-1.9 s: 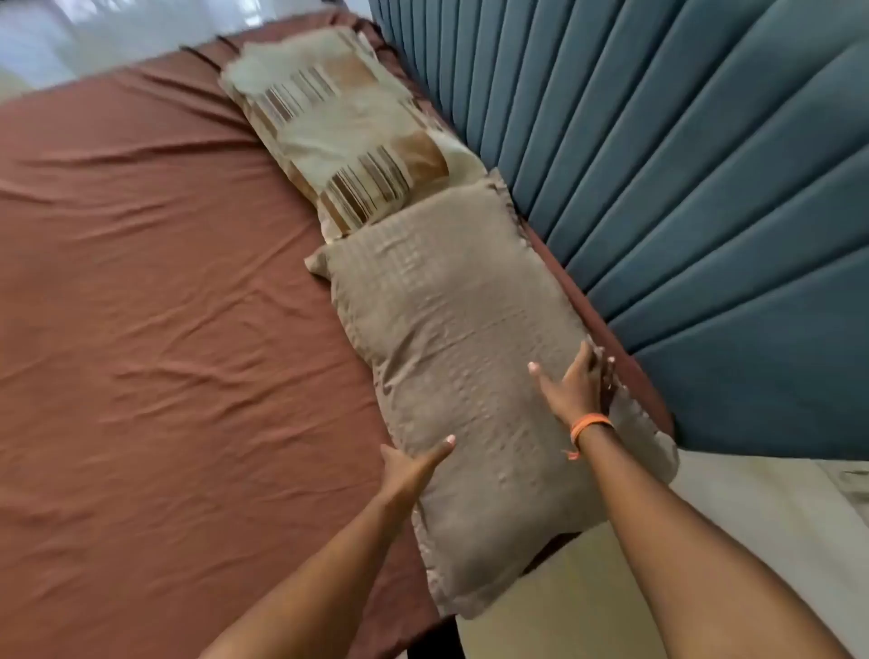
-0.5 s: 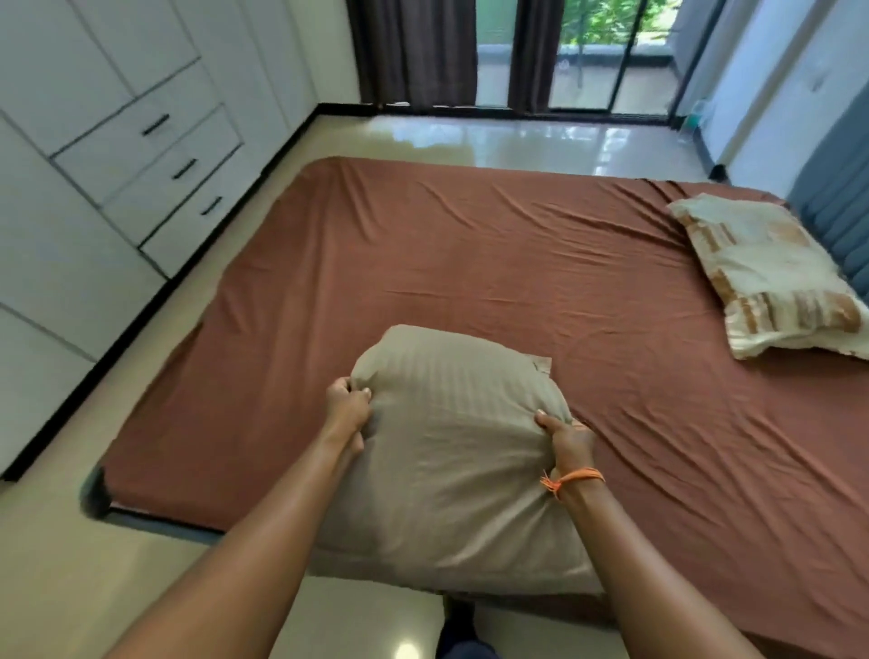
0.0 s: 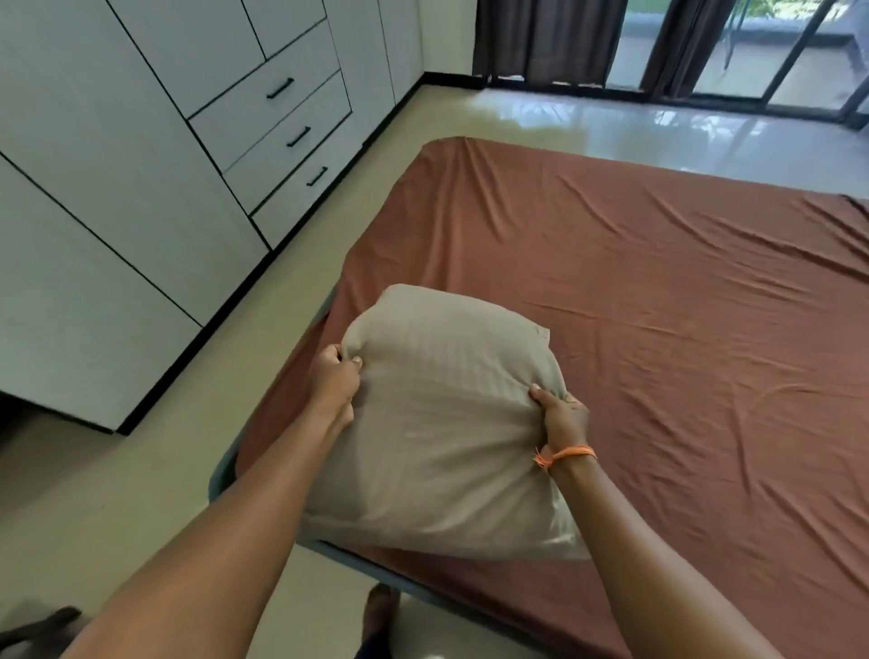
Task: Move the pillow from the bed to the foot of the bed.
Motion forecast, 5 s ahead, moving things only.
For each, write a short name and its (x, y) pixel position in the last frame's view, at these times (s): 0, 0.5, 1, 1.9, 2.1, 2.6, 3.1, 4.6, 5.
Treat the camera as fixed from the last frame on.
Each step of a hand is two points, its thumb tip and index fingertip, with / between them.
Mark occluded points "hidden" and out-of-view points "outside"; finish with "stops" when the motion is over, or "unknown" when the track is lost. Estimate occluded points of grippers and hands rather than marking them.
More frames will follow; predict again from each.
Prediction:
plain taupe pillow: (445, 419) (358, 414) (373, 421) stops
cream pillow with brown stripes: outside outside outside outside outside outside outside outside (757, 454)
left hand: (357, 364)/(356, 361) (292, 437)/(288, 424) (440, 435)/(444, 428) outside outside outside/(853, 454) unknown
right hand: (527, 389)/(534, 388) (406, 455)/(410, 457) (495, 466)/(490, 476) outside outside outside outside outside outside

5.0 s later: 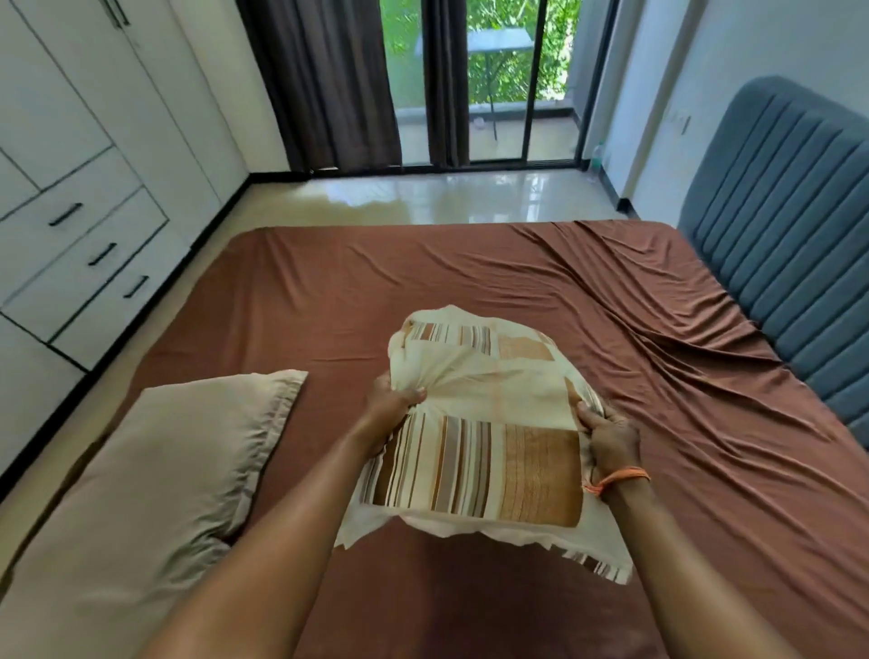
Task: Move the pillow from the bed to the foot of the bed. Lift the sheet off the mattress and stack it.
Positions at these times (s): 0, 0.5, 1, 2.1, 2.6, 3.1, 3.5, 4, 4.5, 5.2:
cream pillow with brown stripes: (489, 435) (360, 483) (229, 411) (223, 319) stops
brown bed sheet: (394, 306) (394, 306) (394, 306) (394, 306) (394, 306) (394, 306) (394, 306) (394, 306) (728, 445) (771, 433)
left hand: (425, 395)/(418, 380) (233, 460)/(236, 431) (95, 376)/(108, 361) (175, 410)/(171, 395) (231, 471)/(241, 460) (477, 595)/(470, 574) (666, 574)/(642, 580) (832, 582)/(789, 555) (803, 568)/(788, 566) outside
right hand: (577, 406)/(573, 399) (417, 467)/(422, 452) (226, 377)/(238, 371) (181, 424)/(201, 420) (250, 511)/(275, 515) outside outside outside outside (864, 595)/outside

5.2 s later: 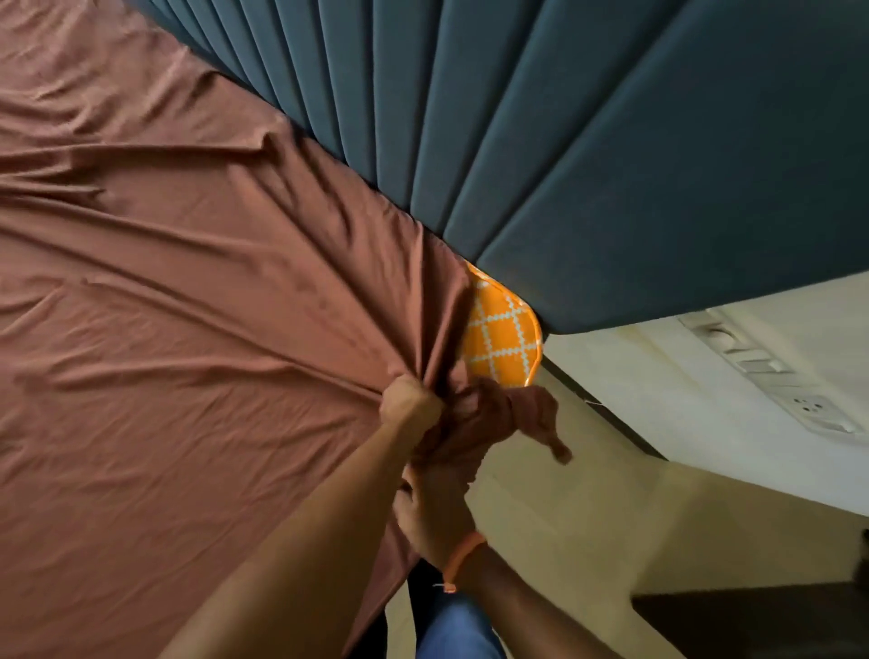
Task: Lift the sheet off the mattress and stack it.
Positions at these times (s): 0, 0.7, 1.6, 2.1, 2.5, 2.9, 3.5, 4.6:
brown bed sheet: (204, 326) outside outside hidden outside outside outside hidden
left hand: (449, 393)/(424, 399) (123, 415)/(123, 407) outside outside outside outside outside outside
right hand: (395, 481)/(401, 493) (287, 494)/(284, 486) outside outside outside outside outside outside

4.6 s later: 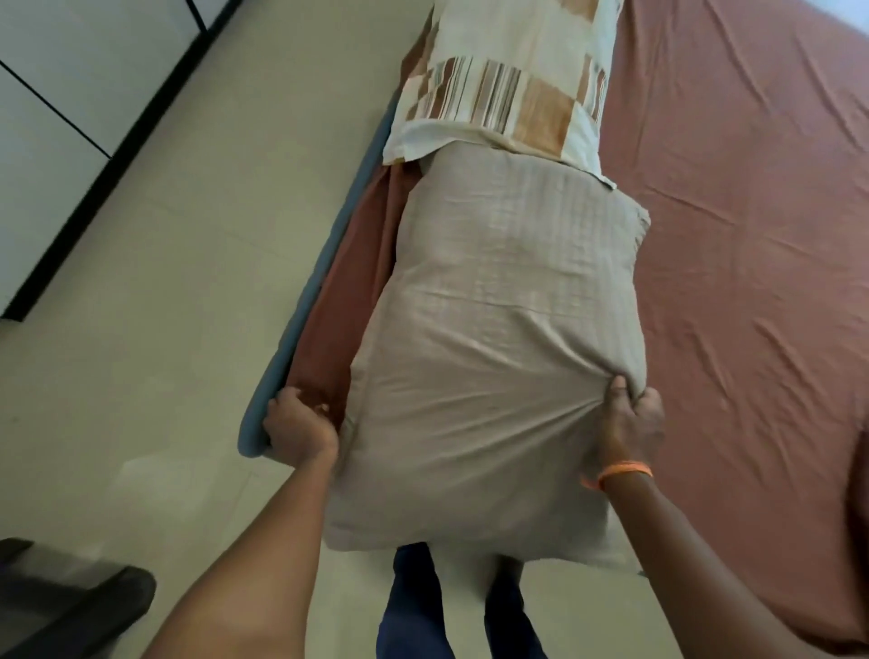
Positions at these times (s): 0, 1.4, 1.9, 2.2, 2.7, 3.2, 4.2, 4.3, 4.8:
plain taupe pillow: (496, 360) hidden (521, 396) (520, 396) (508, 389) (410, 383) (466, 359) (473, 356) (472, 353)
brown bed sheet: (747, 272) hidden hidden outside outside outside outside outside outside

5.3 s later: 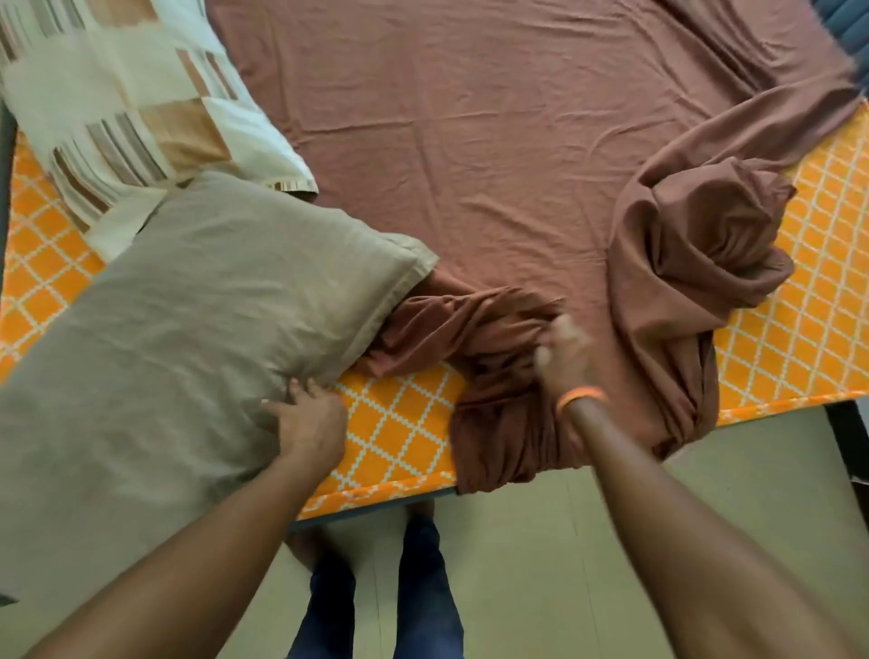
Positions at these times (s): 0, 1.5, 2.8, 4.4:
brown bed sheet: (530, 177) (569, 127) (498, 91) (498, 91)
left hand: (326, 422)/(325, 391) (461, 297)/(458, 272) outside outside
right hand: (539, 357)/(550, 343) (563, 366)/(582, 377) outside outside

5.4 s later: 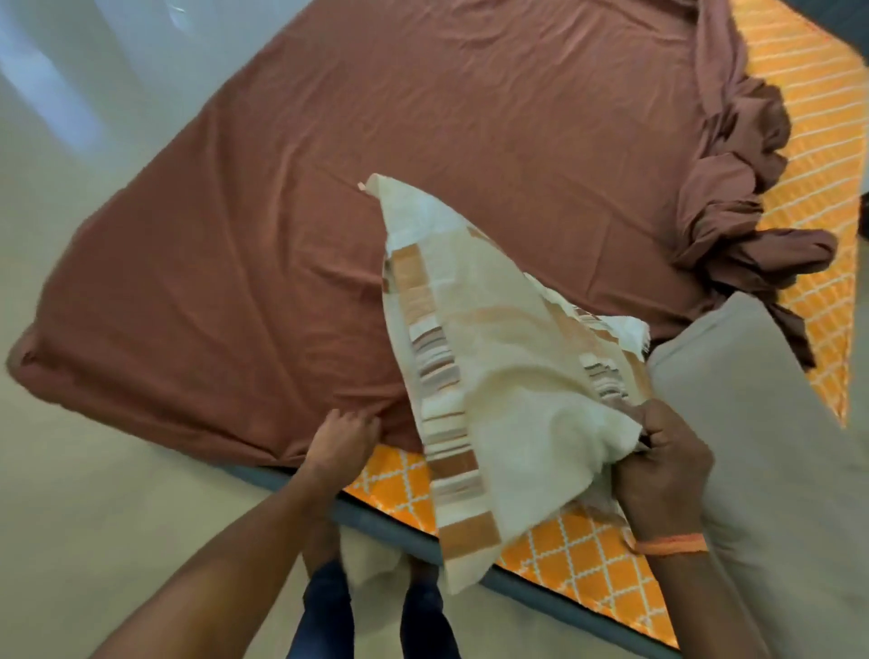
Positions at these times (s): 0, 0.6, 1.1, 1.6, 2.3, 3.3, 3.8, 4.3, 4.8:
cream pillow with brown stripes: (502, 380) (462, 380) (426, 379) (434, 375) stops
brown bed sheet: (421, 163) (495, 145) (584, 124) (688, 91) (726, 99) (867, 7) outside outside (292, 46)

